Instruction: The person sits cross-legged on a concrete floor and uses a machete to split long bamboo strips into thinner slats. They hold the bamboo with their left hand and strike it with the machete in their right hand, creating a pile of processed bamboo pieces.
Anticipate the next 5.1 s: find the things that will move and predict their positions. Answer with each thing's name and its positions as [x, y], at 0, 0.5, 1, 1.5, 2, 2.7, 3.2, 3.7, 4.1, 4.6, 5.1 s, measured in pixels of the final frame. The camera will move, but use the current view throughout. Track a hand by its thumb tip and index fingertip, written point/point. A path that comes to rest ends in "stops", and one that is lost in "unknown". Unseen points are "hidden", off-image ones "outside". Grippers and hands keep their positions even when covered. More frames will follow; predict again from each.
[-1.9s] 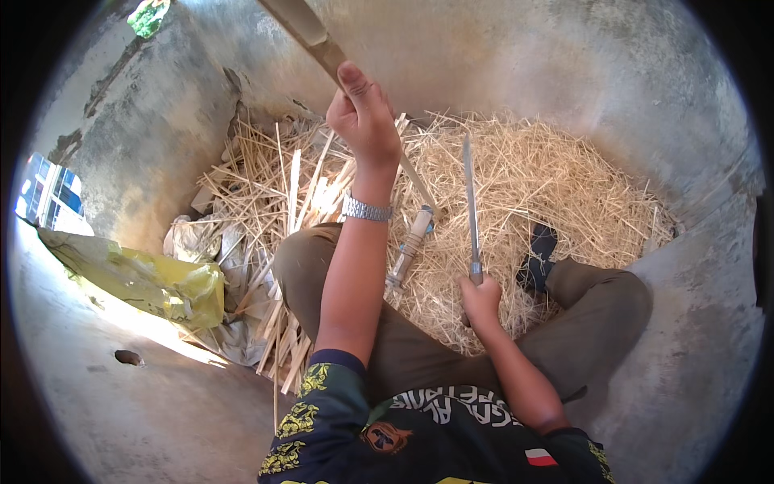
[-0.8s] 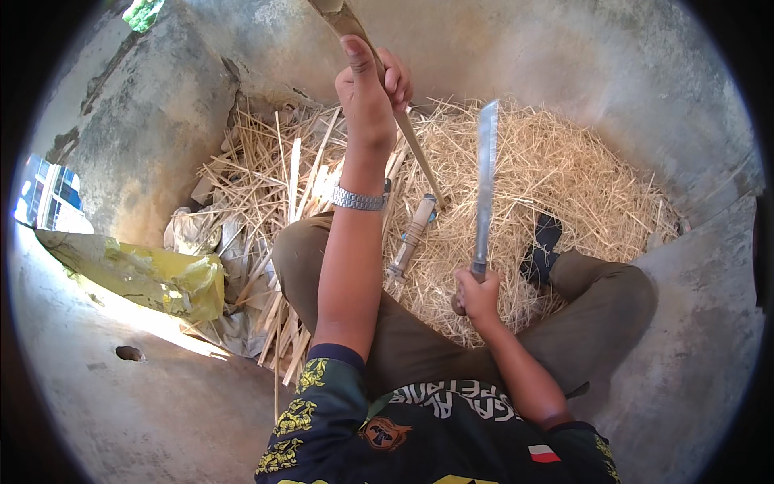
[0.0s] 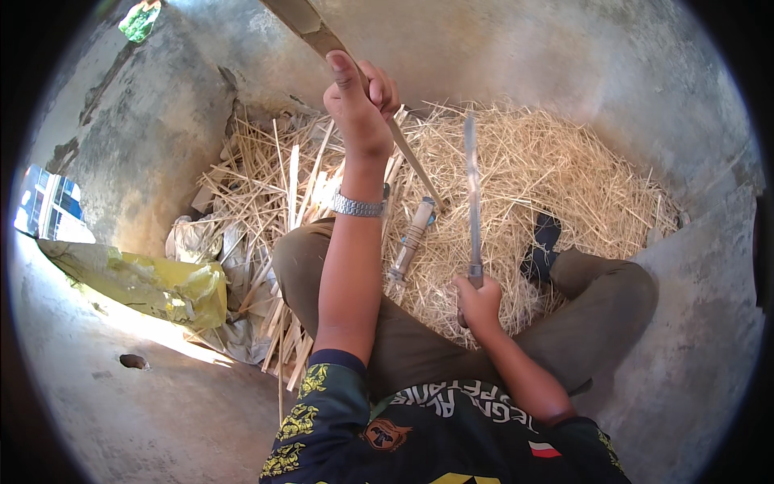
long bamboo strip: [397, 136] [395, 137] [399, 138] [400, 138] [287, 224] [249, 260] [261, 194] [283, 162] [352, 130] [367, 135] [364, 140]
machete: [474, 212] [458, 209] [460, 193] [450, 239] [471, 251] [460, 223] [462, 243] [468, 240] [424, 202] [418, 226] [426, 208]
left hand: [323, 58]/[369, 100] [322, 60]/[366, 102] [328, 57]/[370, 98] [331, 57]/[364, 95] [34, 298]/[103, 287] [62, 368]/[97, 353] [67, 220]/[132, 200] [113, 140]/[193, 140] [232, 72]/[297, 102] [249, 84]/[307, 111] [236, 96]/[305, 122]
right hand: [458, 278]/[463, 293] [458, 278]/[464, 287] [459, 259]/[465, 271] [455, 276]/[459, 284] [467, 272]/[470, 279] [462, 265]/[464, 269] [461, 274]/[467, 280] [461, 264]/[467, 271] [430, 266]/[434, 273] [430, 267]/[433, 271] [428, 265]/[427, 265]

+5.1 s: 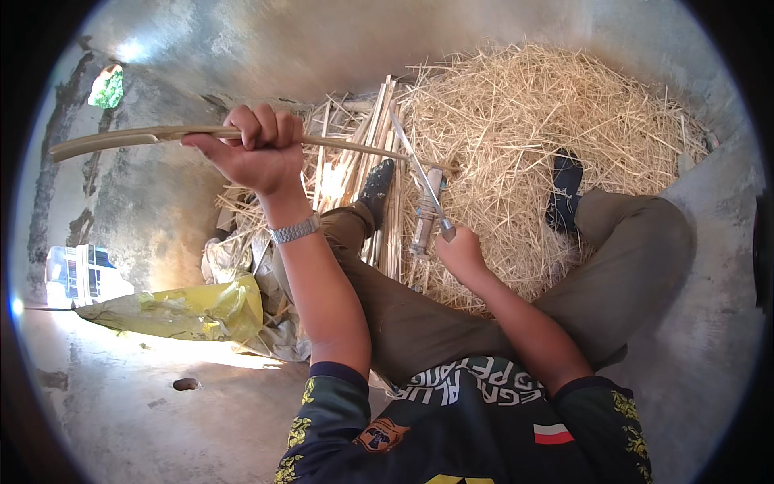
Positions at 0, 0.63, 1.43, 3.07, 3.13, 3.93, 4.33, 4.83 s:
long bamboo strip: [310, 139] [303, 138] [313, 142] [289, 142] [291, 142] stops
machete: [423, 178] [428, 193] [412, 186] [408, 182] [408, 180] [409, 171] [438, 168] [428, 149]
left hand: [176, 153]/[246, 145] [171, 149]/[236, 144] [179, 151]/[246, 145] [179, 151]/[242, 125] [180, 156]/[241, 131] [181, 161]/[246, 149] stops
right hand: [437, 237]/[439, 236] [437, 240]/[439, 237] [431, 234]/[437, 235] [432, 234]/[437, 241] [432, 235]/[438, 243] [439, 236]/[442, 239] [447, 231]/[454, 240] [439, 231]/[447, 239]

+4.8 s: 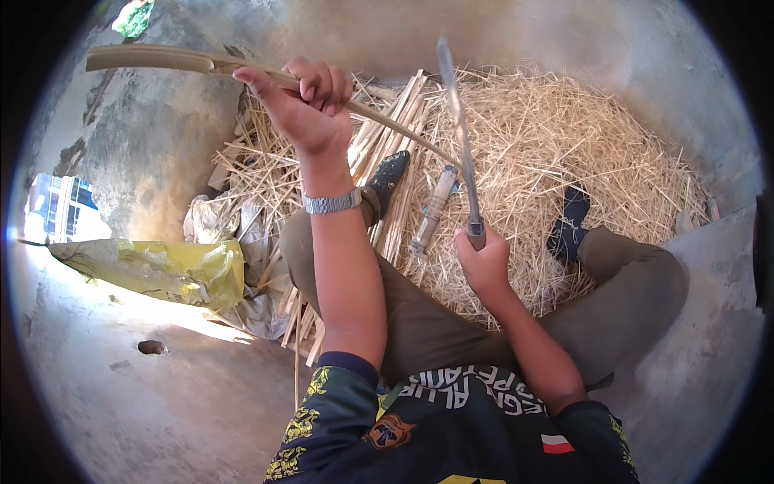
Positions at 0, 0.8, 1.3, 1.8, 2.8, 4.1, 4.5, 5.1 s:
long bamboo strip: [357, 108] [367, 108] [371, 106] [362, 106] [370, 106] [367, 102] [370, 105] [363, 63]
machete: [466, 151] [472, 159] [485, 149] [461, 145] [461, 162] [446, 162] [447, 171] [507, 144]
left hand: [225, 82]/[302, 99] [237, 75]/[316, 96] [244, 68]/[321, 89] [240, 70]/[312, 88] [242, 70]/[321, 86] [258, 59]/[315, 74] [266, 61]/[326, 72] [306, 12]/[298, 12]
right hand: [458, 233]/[463, 243] [469, 229]/[472, 241] [470, 230]/[473, 240] [463, 235]/[467, 241] [464, 235]/[469, 247] [460, 232]/[467, 244] [464, 230]/[472, 241] [480, 211]/[481, 224]

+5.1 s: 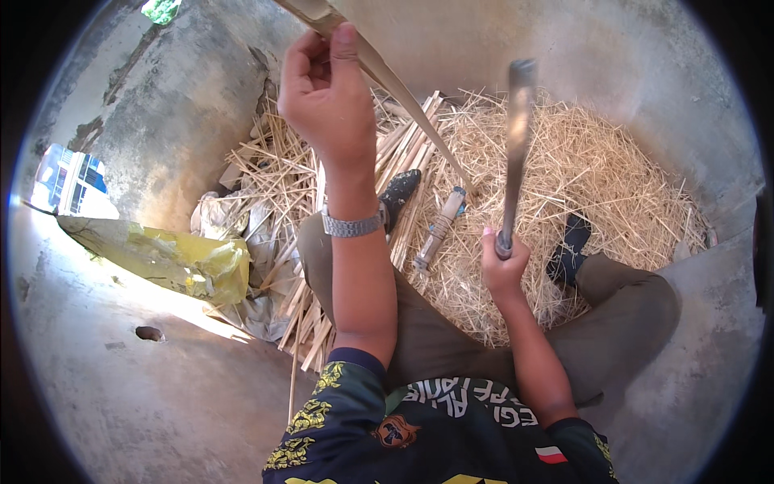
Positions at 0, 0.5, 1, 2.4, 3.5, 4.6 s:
long bamboo strip: [393, 85] [413, 90] [404, 95] [426, 92] [423, 115] [265, 232]
machete: [514, 169] [471, 191] [470, 196] [482, 217] [468, 203] [486, 225]
left hand: [347, 30]/[339, 29] [376, 29]/[366, 24] [366, 32]/[354, 29] [404, 29]/[390, 23] [368, 34]/[395, 35] [70, 329]/[106, 291]
right hand: [484, 231]/[484, 244] [471, 247]/[475, 257] [474, 252]/[481, 260] [485, 263]/[491, 268] [474, 249]/[478, 253] [486, 251]/[490, 254]

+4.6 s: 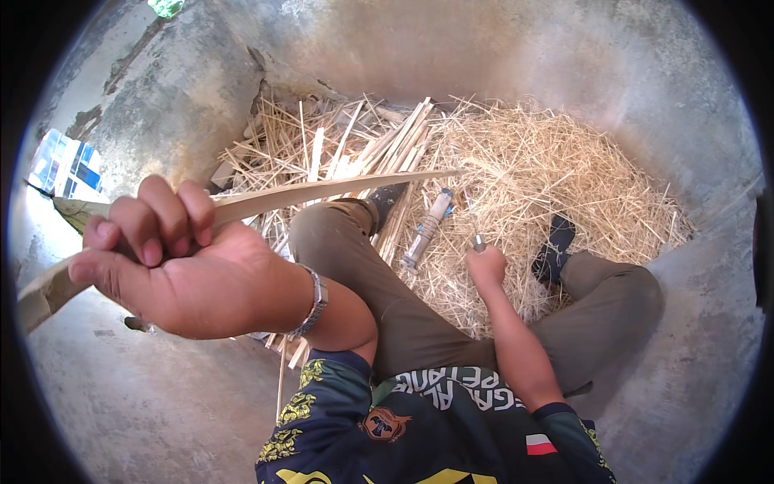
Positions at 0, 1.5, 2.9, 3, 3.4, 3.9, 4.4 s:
long bamboo strip: [278, 197] [283, 263] [356, 135] [352, 133] [368, 127] [384, 110] [401, 124]
machete: [473, 225] [494, 224] [498, 231] [499, 231] [497, 234] [491, 228] [446, 224]
left hand: [72, 275]/[116, 242] [94, 405]/[106, 387] [216, 78]/[276, 68] [212, 82]/[272, 70] [223, 91]/[310, 65] [297, 34]/[346, 61] [322, 47]/[352, 80]
right hand: [473, 250]/[477, 253] [489, 249]/[493, 253] [481, 260]/[484, 264] [481, 261]/[484, 264] [480, 262]/[484, 265] [474, 257]/[479, 260] [452, 265]/[455, 276]

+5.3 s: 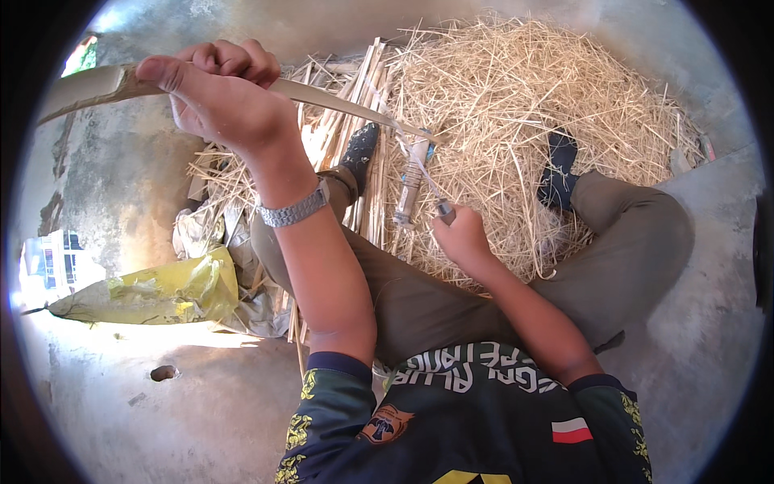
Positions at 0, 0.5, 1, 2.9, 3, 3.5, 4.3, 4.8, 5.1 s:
long bamboo strip: [296, 92] [286, 100] [287, 100] [258, 114] [256, 113] [260, 106] [255, 116] [260, 106] [263, 98]
machete: [423, 173] [444, 180] [435, 177] [429, 170] [403, 167] [418, 160] [442, 186] [412, 180] [438, 195]
left hand: [132, 84]/[211, 73] [129, 96]/[197, 87] [127, 96]/[199, 89] [116, 149]/[182, 112] [115, 151]/[181, 110] [114, 150]/[182, 99] [118, 163]/[178, 109] [120, 150]/[189, 90] [126, 125]/[191, 77]
right hand: [438, 222]/[443, 228] [455, 218]/[459, 223] [452, 216]/[455, 217] [443, 222]/[448, 229] [433, 222]/[437, 226] [437, 222]/[440, 228] [452, 224]/[456, 228] [443, 233]/[449, 235] [439, 244]/[443, 248]

